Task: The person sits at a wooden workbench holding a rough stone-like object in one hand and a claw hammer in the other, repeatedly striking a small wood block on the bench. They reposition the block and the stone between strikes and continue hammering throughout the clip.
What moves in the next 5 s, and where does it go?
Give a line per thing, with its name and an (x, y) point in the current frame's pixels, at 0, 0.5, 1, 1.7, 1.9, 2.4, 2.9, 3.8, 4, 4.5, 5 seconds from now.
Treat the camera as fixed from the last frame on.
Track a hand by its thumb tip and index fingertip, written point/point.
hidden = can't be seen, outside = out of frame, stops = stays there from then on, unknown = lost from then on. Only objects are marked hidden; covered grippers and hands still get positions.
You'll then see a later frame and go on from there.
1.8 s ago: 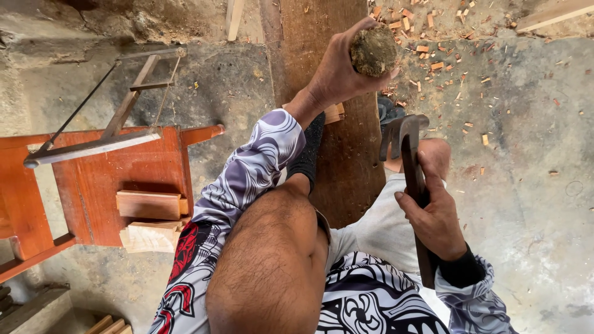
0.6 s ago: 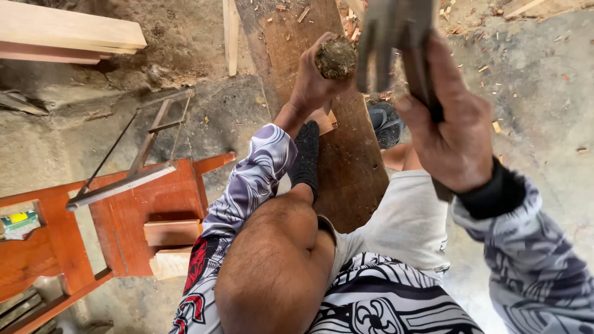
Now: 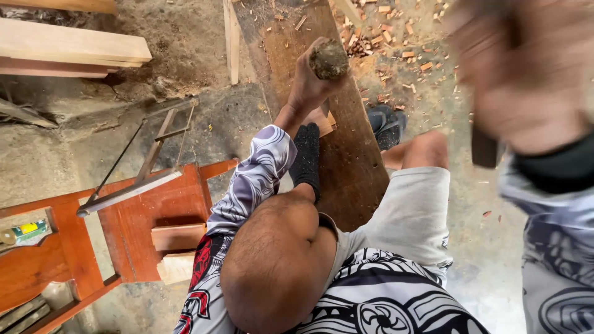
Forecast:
chisel with worn round handle end: (329, 61) (327, 66) (333, 56) (325, 46) (333, 54) (338, 54) (339, 59) (332, 52) (332, 48) (328, 48) (339, 66)
claw hammer: (497, 65) (362, 53) (432, 107) (421, 117) (419, 119) (427, 77) (405, 41) (420, 119) (422, 127) stops
left hand: (349, 68)/(339, 47) (343, 70)/(336, 50) (358, 69)/(345, 52) (350, 59)/(337, 48) (355, 61)/(342, 48) (359, 68)/(351, 51) (353, 69)/(345, 52) (356, 64)/(343, 44) (357, 63)/(345, 48) (354, 62)/(341, 49) (364, 78)/(350, 59)
right hand: (430, 52)/(438, 1) (371, 88)/(358, 32) (419, 126)/(442, 72) (412, 133)/(426, 91) (409, 133)/(423, 91) (412, 96)/(437, 42) (389, 76)/(390, 15) (409, 139)/(421, 92) (413, 142)/(423, 100) stops

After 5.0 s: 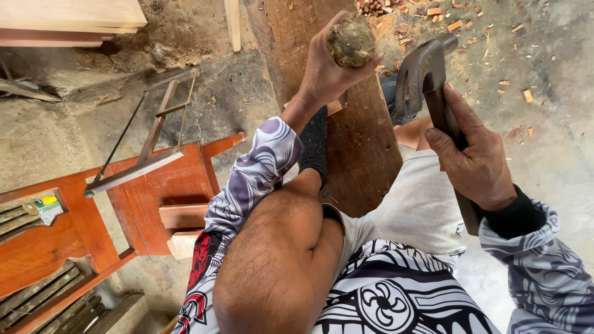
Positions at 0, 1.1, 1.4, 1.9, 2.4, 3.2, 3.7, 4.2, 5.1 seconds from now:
chisel with worn round handle end: (351, 43) (352, 54) (351, 55) (348, 51) (353, 52) (353, 67) (354, 55) (354, 40) (351, 31)
claw hammer: (443, 119) (550, 158) (573, 73) (531, 118) (510, 141) (420, 99) (402, 125) (444, 174) (515, 99)
left hand: (379, 56)/(364, 33) (380, 67)/(366, 40) (380, 68)/(368, 47) (377, 66)/(363, 43) (380, 67)/(366, 46) (365, 74)/(357, 52) (363, 86)/(357, 60) (380, 57)/(365, 32) (380, 49)/(368, 27)
right hand: (431, 135)/(448, 88) (562, 91)/outside (527, 77)/outside unknown

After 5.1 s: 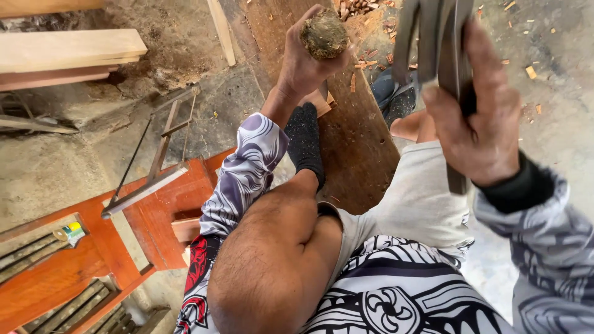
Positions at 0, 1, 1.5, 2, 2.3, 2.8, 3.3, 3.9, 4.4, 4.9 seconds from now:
chisel with worn round handle end: (324, 35) (278, 20) (283, 93) (271, 111) (271, 113) (261, 118) (267, 114) (265, 103) (276, 97) (263, 88)
claw hammer: (457, 79) (410, 117) (386, 161) (358, 140) stops
small wood block with tenons: (316, 102) (316, 102) (316, 102) (316, 102) (302, 85) (293, 94) (385, 21) (345, 64) (299, 76) (307, 97)
left hand: (354, 49)/(340, 30) (301, 4)/(294, 4) (299, 107)/(288, 93) (287, 115)/(276, 111) (288, 115)/(279, 112) (278, 118)/(266, 117) (283, 115)/(272, 114) (283, 105)/(270, 102) (292, 100)/(275, 89) (283, 92)/(273, 88)
right hand: (429, 98)/(462, 32) (382, 147)/(390, 107) (380, 187)/(378, 158) (340, 98)/(336, 78) (332, 73)/(323, 59) (315, 115)/(299, 87) (392, 44)/(412, 9) (349, 77)/(352, 75) (324, 69)/(331, 50) (338, 91)/(341, 84)

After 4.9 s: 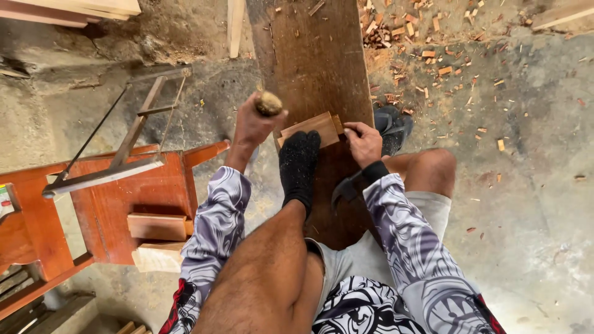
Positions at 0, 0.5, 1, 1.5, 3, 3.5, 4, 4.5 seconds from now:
chisel with worn round handle end: (268, 104) (367, 97) (361, 90) (359, 89) (360, 85) (356, 72) (361, 75) (363, 78)
claw hammer: (360, 206) (360, 206) (360, 206) (360, 206) (360, 206) (360, 206) (351, 214) (353, 215)
small wood block with tenons: (311, 129) (323, 139) stops
left hand: (288, 115)/(278, 106) (385, 120)/(380, 83) (382, 112)/(374, 75) (382, 110)/(371, 72) (384, 110)/(373, 62) (378, 92)/(362, 40) (383, 99)/(370, 50) (385, 100)/(367, 48)
right hand: (342, 128)/(346, 121) (342, 130)/(339, 125) (340, 127)/(337, 129) (337, 125)/(337, 130) (338, 124)/(336, 131) (339, 130)/(340, 126) (358, 228)/(361, 193) (365, 226)/(360, 193)

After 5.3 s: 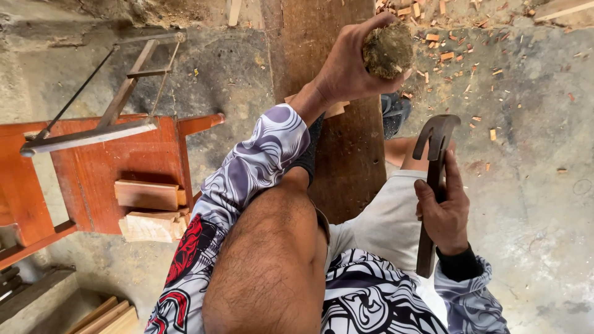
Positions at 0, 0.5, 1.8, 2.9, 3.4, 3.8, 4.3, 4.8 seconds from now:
chisel with worn round handle end: (388, 51) (383, 38) hidden (372, 29) (370, 27) outside outside outside
claw hammer: (434, 178) (405, 195) (469, 108) hidden hidden (536, 208) (438, 206) (440, 202)
left hand: (403, 76)/(402, 24) (403, 63)/(393, 4) (402, 62)/(404, 19) (392, 53)/(386, 33) (393, 55)/(388, 30) outside (409, 21)/(398, 11) (404, 14)/(393, 13)
right hand: (418, 185)/(448, 152) (393, 199)/(413, 167) (404, 113)/(430, 50) outside/(577, 84) (462, 80)/(524, 26) (409, 163)/(437, 126) (407, 204)/(426, 179) (408, 199)/(426, 174)

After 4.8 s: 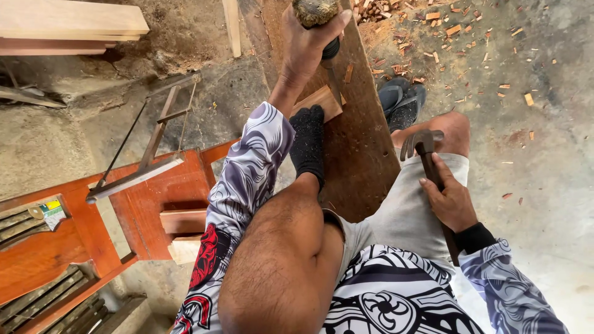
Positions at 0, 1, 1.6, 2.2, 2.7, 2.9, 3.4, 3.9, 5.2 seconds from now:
chisel with worn round handle end: (316, 11) (312, 15) (340, 41) (353, 62) (355, 66) (355, 68) (356, 68) (353, 66) hidden
claw hammer: (432, 174) (431, 173) (431, 171) (432, 170) (433, 170) (432, 170) (431, 169) (551, 146) (383, 124)
left hand: (346, 15)/(340, 17) (342, 15)/(341, 15) (369, 56)/(353, 31) (386, 78)/(366, 47) (388, 81)/(369, 53) (387, 81)/(369, 55) (386, 83)/(369, 55) (385, 83)/(368, 57) (371, 86)/(356, 57)
right hand: (423, 182)/(437, 153) (421, 181)/(433, 154) (423, 178)/(436, 150) (423, 177)/(435, 149) (422, 175)/(436, 148) (422, 175)/(435, 148) (421, 175)/(434, 148) (508, 164)/(557, 116) (398, 133)/(394, 85)

